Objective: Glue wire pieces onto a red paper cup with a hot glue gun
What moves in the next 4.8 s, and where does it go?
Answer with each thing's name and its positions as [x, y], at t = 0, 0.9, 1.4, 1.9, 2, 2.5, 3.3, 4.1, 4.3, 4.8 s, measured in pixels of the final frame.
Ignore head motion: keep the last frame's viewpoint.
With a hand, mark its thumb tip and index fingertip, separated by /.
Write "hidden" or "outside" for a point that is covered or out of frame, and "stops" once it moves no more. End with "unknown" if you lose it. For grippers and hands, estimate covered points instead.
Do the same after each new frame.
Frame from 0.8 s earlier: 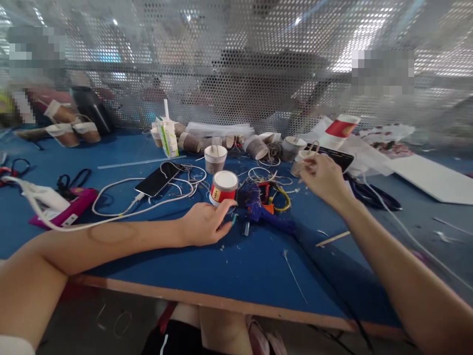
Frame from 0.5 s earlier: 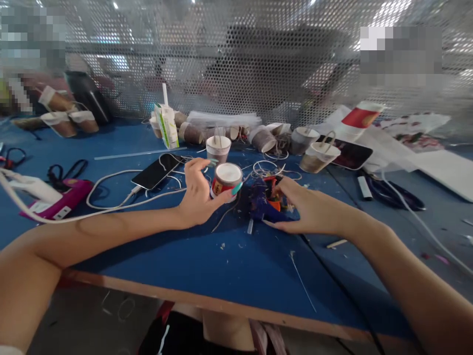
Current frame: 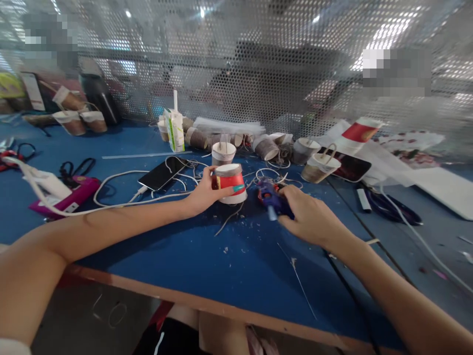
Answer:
red paper cup: [231, 184] [233, 192] [234, 193] [234, 193] [234, 193] [233, 192] [229, 182] [224, 175] stops
blue hot glue gun: [273, 200] [292, 211] [290, 213] [291, 213] [292, 213] [292, 210] [295, 194] [282, 204] stops
short brown wire piece: [229, 219] [229, 219] [229, 219] [229, 219] [229, 219] [229, 219] [229, 219] [229, 219] [233, 216] [238, 205]
left hand: [236, 190]/[222, 169] [239, 193]/[233, 176] [241, 198]/[235, 179] [241, 198]/[235, 179] [241, 197]/[235, 178] [240, 195]/[234, 177] [236, 193]/[223, 169] [230, 174]/[223, 166] [229, 172]/[224, 166] [231, 177]/[219, 156]
right hand: [279, 211]/[278, 202] [264, 210]/[272, 217] [265, 213]/[276, 223] [269, 213]/[281, 223] [268, 213]/[282, 224] [272, 212]/[286, 222] [274, 195]/[286, 206] [230, 228]/[227, 214] [219, 224]/[227, 217] [237, 202]/[239, 217]

